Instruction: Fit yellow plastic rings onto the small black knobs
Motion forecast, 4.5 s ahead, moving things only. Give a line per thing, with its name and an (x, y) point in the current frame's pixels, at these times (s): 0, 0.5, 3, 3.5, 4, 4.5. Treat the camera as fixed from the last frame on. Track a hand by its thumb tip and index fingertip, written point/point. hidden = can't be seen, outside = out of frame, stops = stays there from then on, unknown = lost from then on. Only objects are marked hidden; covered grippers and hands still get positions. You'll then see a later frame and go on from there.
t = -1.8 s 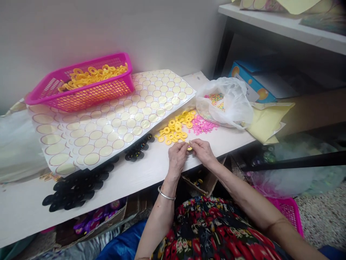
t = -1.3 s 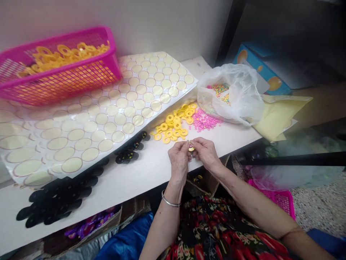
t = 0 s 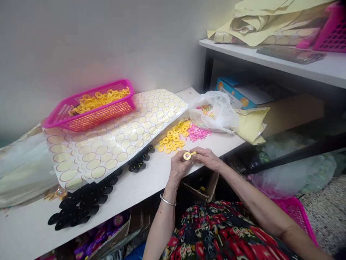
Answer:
yellow plastic ring: (187, 156) (202, 175) hidden hidden hidden hidden
left hand: (194, 159)/(192, 155) (205, 176)/(207, 174) unknown
right hand: (193, 156)/(189, 155) (205, 185)/(195, 169) (198, 151)/(197, 153) (198, 151)/(197, 152) (186, 151)/(186, 154) (184, 153)/(185, 157)

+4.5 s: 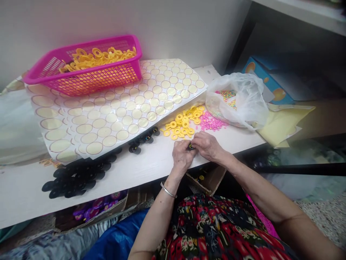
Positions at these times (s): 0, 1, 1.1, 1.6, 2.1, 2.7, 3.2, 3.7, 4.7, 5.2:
small black knob: (191, 146) (192, 146) (191, 146) (191, 147) (191, 147) (193, 148) (193, 149) (192, 150) (192, 150) (193, 153)
yellow plastic ring: hidden hidden hidden hidden (197, 155) (194, 146) (192, 144) (192, 147) stops
left hand: (195, 149)/(194, 146) (196, 150)/(193, 146) (196, 150)/(193, 146) (195, 151)/(192, 144) (193, 156)/(194, 155) (189, 147)/(186, 145) (190, 142)/(191, 142) (191, 142)/(191, 142) unknown
right hand: (194, 143)/(193, 148) (190, 131)/(191, 131) (190, 129)/(191, 131) (183, 127)/(185, 125) (196, 157)/(193, 153) (194, 150)/(192, 148) (192, 148)/(191, 148) (192, 141)/(189, 143) (200, 143)/(199, 147) (199, 156)/(199, 150)

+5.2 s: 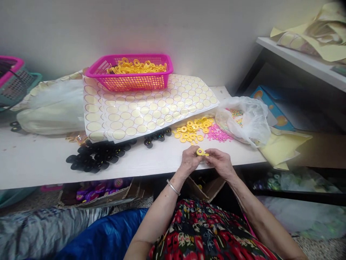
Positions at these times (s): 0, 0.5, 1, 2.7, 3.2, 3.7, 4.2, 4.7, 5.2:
yellow plastic ring: (201, 152) (206, 159) (206, 158) hidden hidden hidden hidden hidden hidden
small black knob: (148, 144) (148, 144) (148, 144) (148, 144) (148, 144) (149, 144) (184, 154) stops
left hand: (202, 156)/(202, 156) (209, 161)/(207, 162) (209, 165)/(209, 161) unknown
right hand: (206, 157)/(206, 153) (204, 166)/(199, 154) (201, 163)/(197, 158) (195, 184)/(197, 186) (209, 153)/(208, 153) (210, 141)/(208, 143) (199, 154)/(199, 156) (200, 152)/(199, 155) (200, 151)/(200, 153)

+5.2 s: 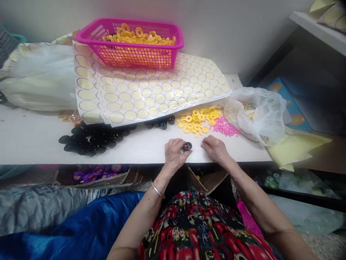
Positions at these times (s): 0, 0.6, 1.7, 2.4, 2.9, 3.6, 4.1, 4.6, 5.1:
yellow plastic ring: hidden hidden hidden (192, 156) (189, 145) stops
left hand: (191, 152)/(187, 145) (190, 151)/(189, 146) (190, 152)/(187, 144) (191, 153)/(189, 156) (189, 142)/(188, 144) (190, 141)/(187, 145) stops
right hand: (203, 144)/(203, 145) (191, 145)/(189, 148) (207, 132)/(205, 134) (190, 162)/(189, 153) (188, 149)/(189, 147) (191, 140)/(188, 144) (190, 138)/(188, 144) stops

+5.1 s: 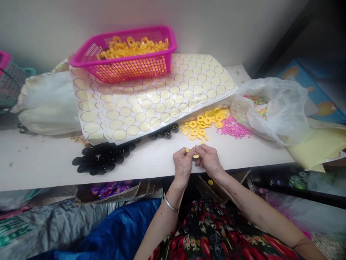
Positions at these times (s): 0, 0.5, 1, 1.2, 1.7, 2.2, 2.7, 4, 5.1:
small black knob: (196, 159) (195, 158) (201, 161) (208, 170) (212, 179) hidden hidden hidden hidden
yellow plastic ring: (196, 156) (195, 155) (201, 158) (208, 166) (211, 177) (223, 190) (221, 188) hidden hidden
small black knob: hidden hidden hidden hidden hidden hidden hidden (185, 143) (209, 150)
left hand: (194, 147)/(192, 155) (196, 147)/(191, 155) (201, 168)/(201, 157) (207, 175)/(212, 162) (222, 188)/(218, 173) (236, 206)/(230, 190) (233, 204)/(227, 191) (189, 143)/(184, 142) (211, 152)/(209, 149)
right hand: (195, 146)/(195, 153) (195, 147)/(196, 153) (199, 162)/(203, 156) (204, 175)/(206, 161) (223, 168)/(210, 172) (225, 201)/(214, 183) (222, 201)/(210, 181) unknown

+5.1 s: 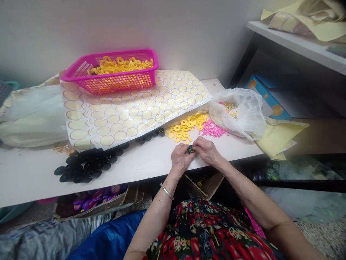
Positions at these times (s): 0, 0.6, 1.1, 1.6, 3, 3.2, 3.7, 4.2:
yellow plastic ring: hidden hidden hidden (202, 118) (195, 162) (194, 150) stops
left hand: (194, 152)/(192, 150) (193, 153)/(192, 151) (194, 152)/(191, 150) (194, 152)/(191, 150) (195, 159)/(194, 156) (190, 151)/(189, 149) (189, 145)/(191, 146) (189, 145)/(192, 146)
right hand: (195, 147)/(194, 150) (194, 148)/(193, 153) (200, 128)/(203, 128) (199, 120)/(203, 120) (195, 165)/(190, 157) (193, 155)/(191, 149) (190, 151)/(190, 148) (192, 143)/(189, 146)

